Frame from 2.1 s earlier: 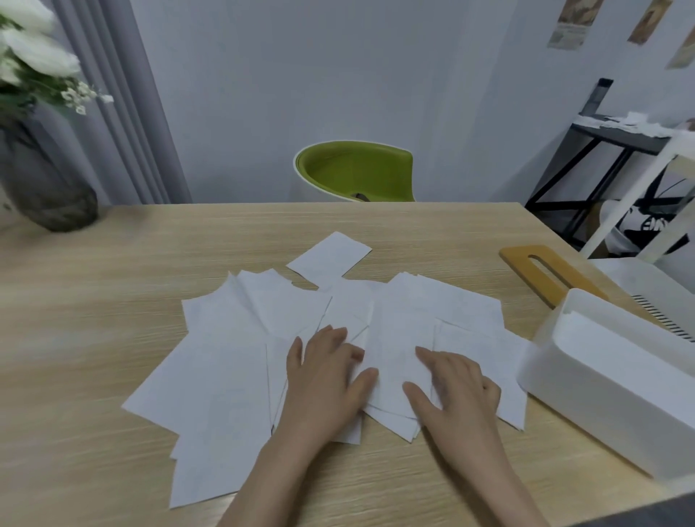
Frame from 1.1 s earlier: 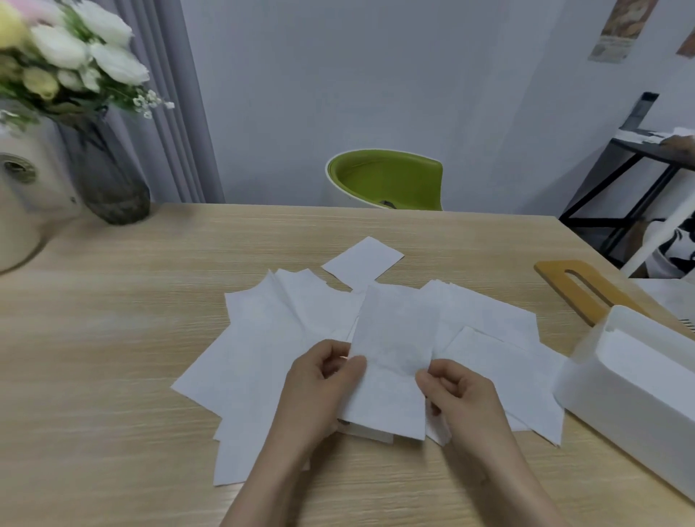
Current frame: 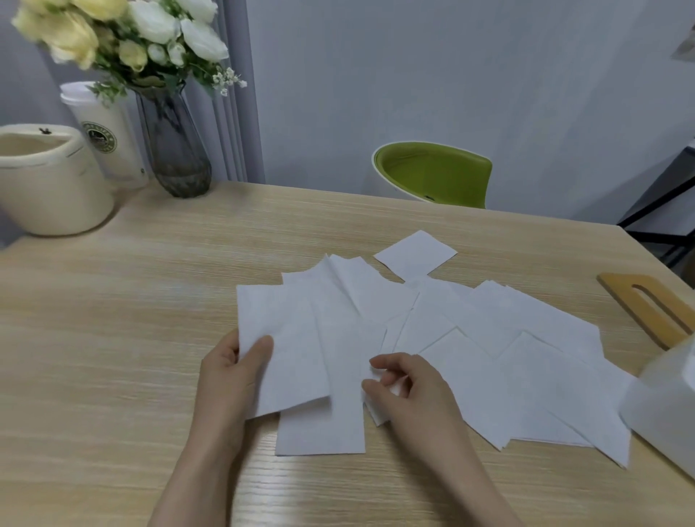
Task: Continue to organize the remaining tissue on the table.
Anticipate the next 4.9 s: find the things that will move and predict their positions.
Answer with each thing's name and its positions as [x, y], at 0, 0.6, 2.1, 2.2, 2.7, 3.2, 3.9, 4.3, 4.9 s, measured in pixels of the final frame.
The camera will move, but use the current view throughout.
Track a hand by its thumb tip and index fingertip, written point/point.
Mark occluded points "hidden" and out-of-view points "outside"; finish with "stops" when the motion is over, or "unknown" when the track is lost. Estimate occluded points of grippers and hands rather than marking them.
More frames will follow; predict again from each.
white folded tissue: [285, 348] [287, 349] [308, 365] [326, 369] [330, 367] [324, 367] [303, 352] [305, 350] [317, 354]
white folded tissue: [337, 391] [335, 388] [355, 347] [339, 351] [329, 361] hidden hidden hidden hidden
white folded tissue: [324, 291] [324, 291] [324, 291] [324, 291] [324, 291] [324, 291] [324, 291] [321, 283] [368, 246]
left hand: [272, 340]/[276, 327] [270, 340]/[276, 329] [301, 342]/[318, 333] [299, 338]/[317, 333] [297, 335]/[319, 333] [298, 339]/[313, 320] [284, 341]/[282, 325] [288, 338]/[286, 320] [303, 341]/[299, 321]
right hand: [367, 379]/[368, 361] [336, 383]/[357, 376] [390, 339]/[389, 342] [375, 343]/[372, 346] [361, 351]/[359, 354] [336, 362]/[360, 315] [357, 306]/[366, 283] [349, 284]/[348, 285] [406, 234]/[397, 235]

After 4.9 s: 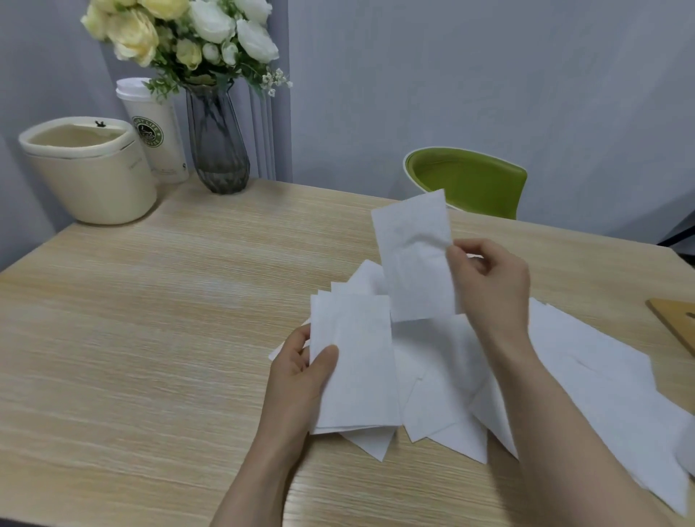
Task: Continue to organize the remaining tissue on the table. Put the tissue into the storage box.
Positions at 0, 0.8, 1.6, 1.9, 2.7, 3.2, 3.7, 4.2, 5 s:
white folded tissue: [354, 362] [377, 364] [377, 369] [378, 371] [393, 366] [442, 390] [549, 410] outside outside
white folded tissue: [415, 256] [495, 358] [391, 362] hidden hidden hidden hidden hidden hidden
left hand: [342, 349]/[336, 327] [343, 352]/[355, 331] [341, 346]/[358, 335] [350, 348]/[357, 331] [383, 350]/[369, 319] [389, 364]/[386, 321] [501, 374]/[518, 358] outside outside
right hand: [454, 246]/[444, 247] [516, 358]/[509, 353] [415, 366]/[408, 363] [414, 362]/[418, 335] [420, 391]/[448, 335] [484, 385]/[483, 340] [610, 419]/[607, 407] outside outside

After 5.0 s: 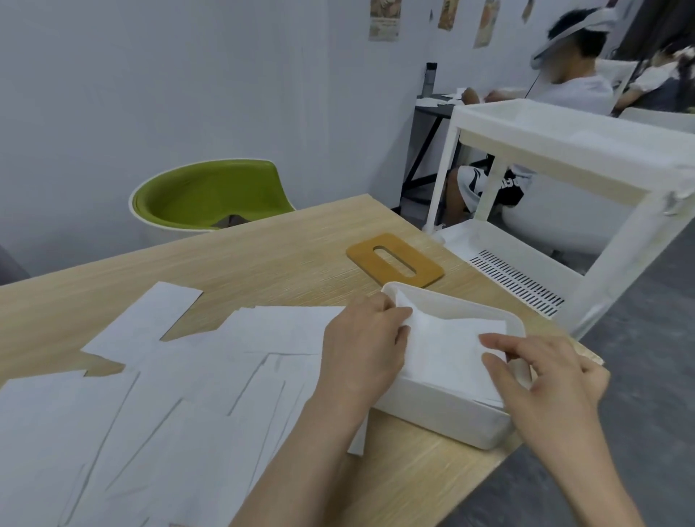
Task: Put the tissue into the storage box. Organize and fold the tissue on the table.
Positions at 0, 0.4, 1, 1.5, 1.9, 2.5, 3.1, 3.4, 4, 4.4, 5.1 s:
white folded tissue: [451, 353] [456, 353] [444, 348] [442, 352] [440, 348] [393, 357] stops
white folded tissue: [299, 328] [299, 328] [299, 328] [299, 328] [299, 328] [299, 328] [299, 328] [295, 329] [174, 436] [159, 471] [117, 492]
left hand: [399, 330]/[407, 319] [406, 327]/[402, 322] [419, 355]/[419, 358] [449, 396]/[414, 373] [446, 391]/[427, 357] [251, 437]/[267, 410] [151, 488]/[167, 451] [159, 490]/[174, 454] [98, 486]/[145, 440] [96, 470]/[105, 492] [56, 502]/[67, 494]
right hand: [483, 362]/[475, 347] [494, 362]/[482, 350] [473, 378]/[453, 379] [468, 376]/[456, 397] [468, 378]/[450, 387] [341, 437]/[328, 423] [254, 420]/[259, 390] [264, 372]/[268, 350] [194, 409]/[161, 415] [184, 456]/[157, 454] [207, 408]/[209, 381]

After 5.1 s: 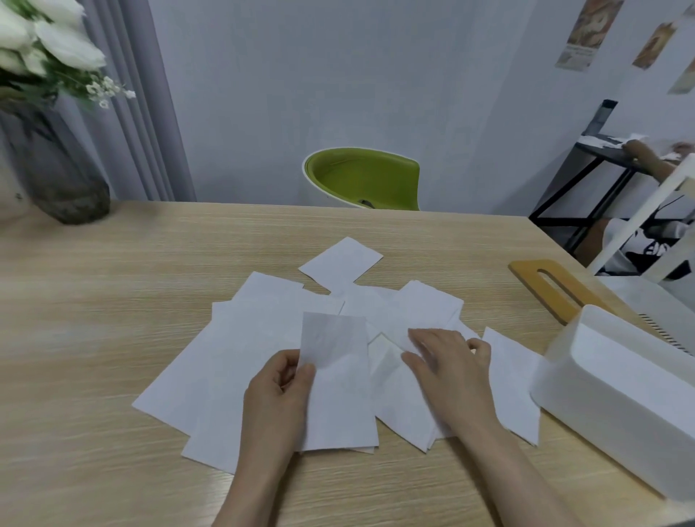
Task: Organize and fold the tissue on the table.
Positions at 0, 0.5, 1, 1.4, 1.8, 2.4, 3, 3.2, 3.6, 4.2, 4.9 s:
white folded tissue: [409, 324] [412, 343] [416, 336] [396, 374] [393, 378] [347, 378] hidden hidden hidden hidden hidden
white folded tissue: [404, 391] [404, 391] [404, 391] [404, 391] [404, 391] [404, 391] [404, 391] [404, 391] [404, 391] [404, 391] [421, 382]
left hand: [309, 367]/[320, 365] [307, 365]/[318, 360] [310, 365]/[318, 357] [309, 363]/[324, 356] [306, 361]/[321, 354] [304, 359]/[322, 350] [310, 359]/[329, 348] [307, 346]/[327, 338] [311, 358]/[324, 336] [311, 365]/[314, 345] [310, 364]/[314, 349]
right hand: [406, 348]/[405, 328] [416, 373]/[407, 372] [437, 350]/[432, 349] [409, 365]/[408, 369] [417, 368]/[416, 376] [374, 368]/[372, 374] [376, 367]/[376, 373] [376, 370]/[376, 374] [370, 373]/[349, 367] [425, 355]/[434, 330] [466, 351]/[463, 352]

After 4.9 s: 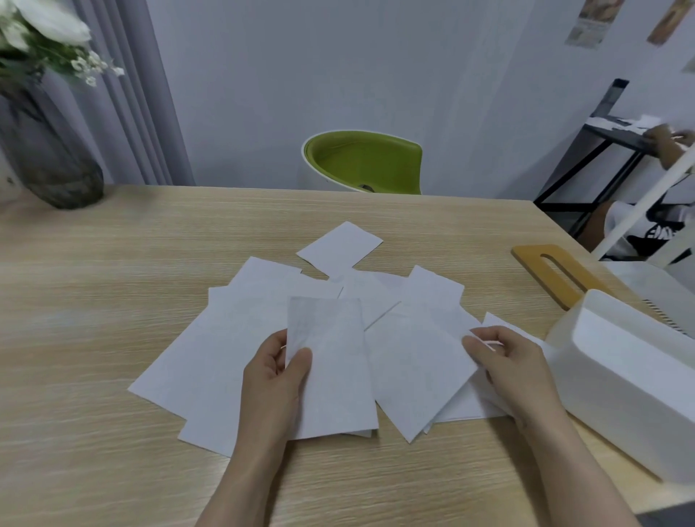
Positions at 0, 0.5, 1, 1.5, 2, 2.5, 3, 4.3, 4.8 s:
white folded tissue: [331, 366] [330, 368] [333, 368] [332, 369] [335, 369] [336, 368] [338, 364] [397, 403] [365, 365]
white folded tissue: [418, 367] [427, 358] [420, 372] [416, 381] [428, 348] [340, 363] hidden hidden hidden
left hand: [307, 349]/[311, 334] [309, 352]/[313, 334] [309, 350]/[311, 336] [310, 353]/[314, 335] [307, 349]/[315, 332] [293, 339]/[315, 330] [302, 343]/[315, 329] [351, 367]/[351, 328] [324, 349]/[333, 322]
right hand: [466, 336]/[462, 337] [467, 399]/[478, 400] [467, 374]/[478, 385] [423, 366]/[437, 367] [451, 350]/[454, 353] [370, 362]/[369, 365] [367, 361]/[369, 361] [398, 361]/[377, 343] [396, 367]/[390, 335]

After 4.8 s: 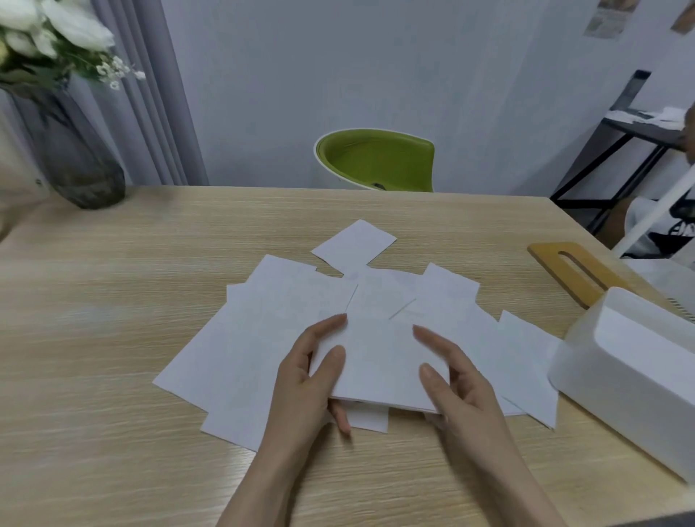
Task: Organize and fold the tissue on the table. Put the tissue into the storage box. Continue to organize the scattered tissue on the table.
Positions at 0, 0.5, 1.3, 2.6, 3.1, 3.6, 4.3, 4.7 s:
white folded tissue: [382, 362] [464, 359] [692, 373] [676, 373] [682, 370] stops
left hand: [342, 346]/[351, 319] [426, 345]/[431, 329] [654, 331]/[658, 313] outside/[634, 383] [676, 384]/[657, 360] [574, 360]/[572, 342] [430, 380]/[430, 353] [427, 379]/[429, 356]
right hand: [414, 364]/[408, 332] [509, 364]/[503, 351] outside outside/[671, 412] outside/[689, 399] [667, 391]/[628, 373] [490, 398]/[499, 376] [510, 395]/[508, 373]

